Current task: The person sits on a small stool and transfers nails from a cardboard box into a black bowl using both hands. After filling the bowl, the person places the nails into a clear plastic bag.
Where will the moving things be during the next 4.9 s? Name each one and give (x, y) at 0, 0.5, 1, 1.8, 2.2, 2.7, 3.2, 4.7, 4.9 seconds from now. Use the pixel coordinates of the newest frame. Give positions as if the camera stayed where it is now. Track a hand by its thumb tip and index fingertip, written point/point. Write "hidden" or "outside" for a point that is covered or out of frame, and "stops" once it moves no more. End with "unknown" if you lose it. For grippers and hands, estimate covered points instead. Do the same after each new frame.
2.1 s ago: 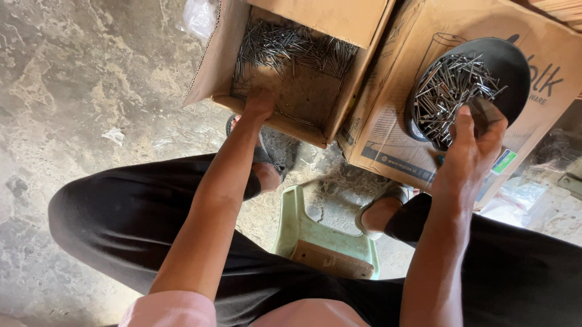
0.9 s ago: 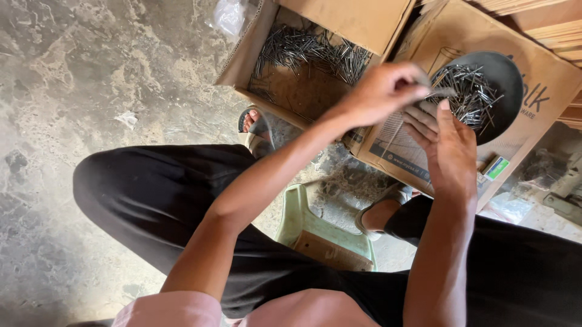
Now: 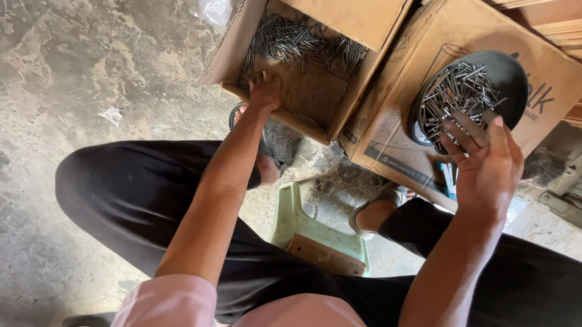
small bunch of steel nails: hidden hidden hidden hidden hidden hidden hidden (308, 94) (367, 105)
left hand: (268, 95)/(277, 80) (268, 94)/(263, 87) (269, 97)/(271, 97) (449, 127)/(453, 114) (278, 93)/(276, 76) (273, 97)/(272, 94) (261, 95)/(270, 92) (303, 102)/(307, 101) (363, 109)/(370, 102)
right hand: (498, 121)/(482, 110) (484, 117)/(468, 108) (474, 115)/(457, 106) (480, 124)/(459, 113) (509, 136)/(516, 125) (485, 124)/(498, 113) (481, 123)/(488, 112) (344, 135)/(343, 129) (378, 114)/(356, 109)

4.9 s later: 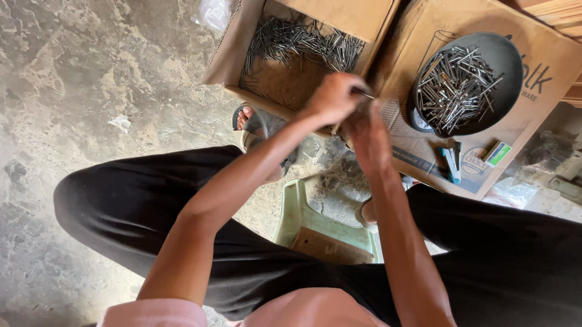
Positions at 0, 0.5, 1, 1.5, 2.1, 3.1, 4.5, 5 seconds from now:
small bunch of steel nails: (363, 94) (479, 104) hidden hidden hidden hidden hidden hidden
left hand: (359, 98)/(365, 91) (327, 75)/(330, 67) (312, 115)/(311, 113) (313, 112)/(314, 109) (313, 110)/(310, 105) (329, 100)/(328, 91) (265, 94)/(259, 80) (263, 96)/(260, 93)
right hand: (371, 98)/(352, 97) (460, 94)/(506, 86) (341, 123)/(342, 110) (340, 124)/(339, 113) (351, 141)/(353, 129) (363, 154)/(363, 145) (345, 125)/(347, 120) (345, 128)/(347, 121)

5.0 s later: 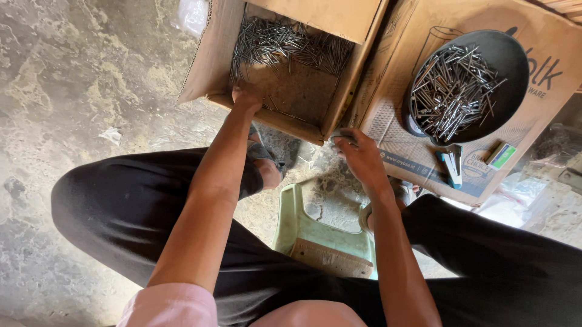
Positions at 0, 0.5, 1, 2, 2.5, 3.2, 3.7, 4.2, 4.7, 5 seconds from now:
small bunch of steel nails: hidden (345, 111) (407, 119) hidden hidden hidden hidden hidden hidden hidden
small bunch of steel nails: hidden hidden hidden hidden hidden (372, 96) (427, 136) hidden hidden hidden
left hand: (255, 99)/(252, 96) (346, 120)/(347, 114) (297, 73)/(296, 75) (262, 106)/(266, 104) (261, 108)/(263, 109) (369, 109)/(372, 107) (389, 88)/(391, 66) (275, 108)/(274, 92) (271, 110)/(273, 110) (279, 99)/(277, 101)
right hand: (336, 141)/(338, 132) (360, 115)/(351, 117) (411, 124)/(403, 113) (469, 141)/(480, 120) (449, 137)/(453, 121) (397, 134)/(378, 121) (458, 128)/(429, 115) (484, 131)/(490, 116) (470, 133)/(485, 123) (463, 134)/(472, 123)

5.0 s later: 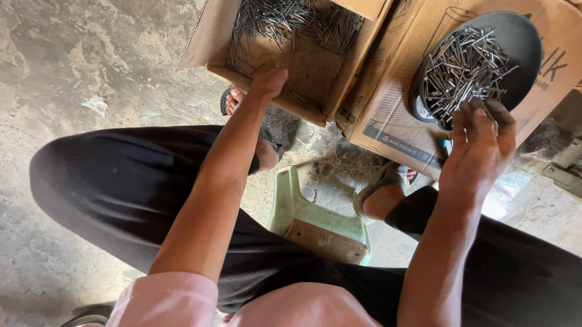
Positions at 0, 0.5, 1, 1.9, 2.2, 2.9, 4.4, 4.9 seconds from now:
small bunch of steel nails: hidden (439, 101) (491, 110) hidden hidden hidden hidden hidden
left hand: (282, 76)/(279, 78) (344, 44)/(356, 28) (369, 63)/(373, 62) (285, 98)/(290, 95) (285, 90)/(288, 92) (302, 88)/(302, 89) (267, 74)/(267, 53) (253, 60)/(246, 53)
right hand: (481, 114)/(491, 104) (449, 107)/(444, 95) (535, 119)/(484, 98) (494, 107)/(479, 94) (488, 107)/(473, 95) (479, 104)/(464, 93) (505, 122)/(516, 107) (502, 119)/(510, 101)

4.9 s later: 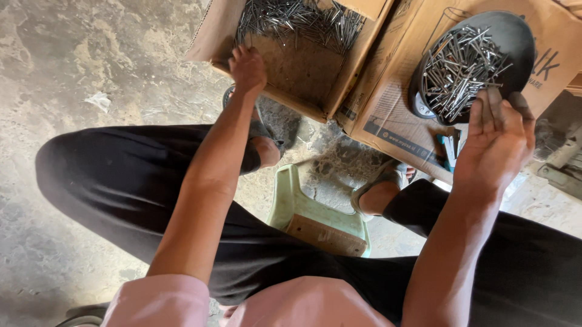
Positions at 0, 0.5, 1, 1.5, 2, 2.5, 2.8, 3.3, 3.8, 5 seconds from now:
clear plastic bag: hidden hidden hidden hidden hidden (478, 219) (478, 219) (478, 219) (493, 216) (490, 205)
few loose steel nails: hidden (502, 125) (520, 126) (506, 146) (489, 155) (477, 154) (471, 154) stops
left hand: (259, 58)/(252, 51) (310, 62)/(316, 60) (374, 116)/(390, 98) (421, 142)/(435, 129) (450, 152)/(468, 140) (480, 183)/(497, 176) (485, 190)/(498, 186) (526, 245)/(532, 244) (486, 233)/(491, 234) (469, 204)/(483, 201)
right hand: (505, 107)/(512, 90) (529, 120)/(537, 107) (572, 166)/(581, 156) (551, 182)/(555, 175) (532, 184)/(534, 175) (468, 194)/(468, 185) (474, 203)/(473, 196) (499, 246)/(495, 238) (493, 226)/(486, 229) (494, 206)/(503, 209)

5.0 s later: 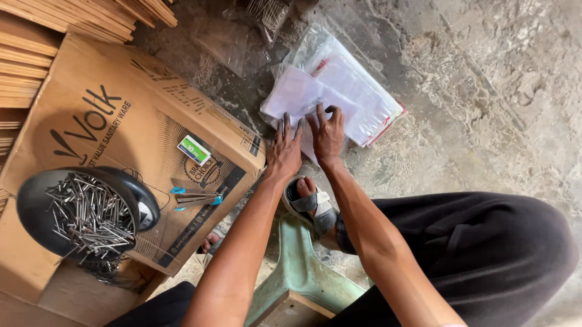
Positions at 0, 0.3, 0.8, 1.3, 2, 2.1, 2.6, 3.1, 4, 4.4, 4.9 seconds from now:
clear plastic bag: (314, 109) (307, 109) (307, 111) (310, 114) (325, 137) (326, 134) (321, 135) (299, 184) (126, 301) outside outside
left hand: (293, 150)/(300, 125) (293, 150)/(298, 118) (311, 142)/(292, 108) (323, 139)/(291, 106) (315, 128)/(301, 109) (308, 122)/(312, 114) (321, 141)/(303, 130) (282, 184)/(280, 184) outside outside outside
right hand: (307, 115)/(317, 102) (307, 113)/(309, 114) (313, 122)/(316, 119) (323, 136)/(322, 135) (355, 125)/(345, 133) (358, 127)/(347, 137) (323, 147)/(331, 145) (333, 169)/(307, 162) (150, 279)/(158, 271) outside outside

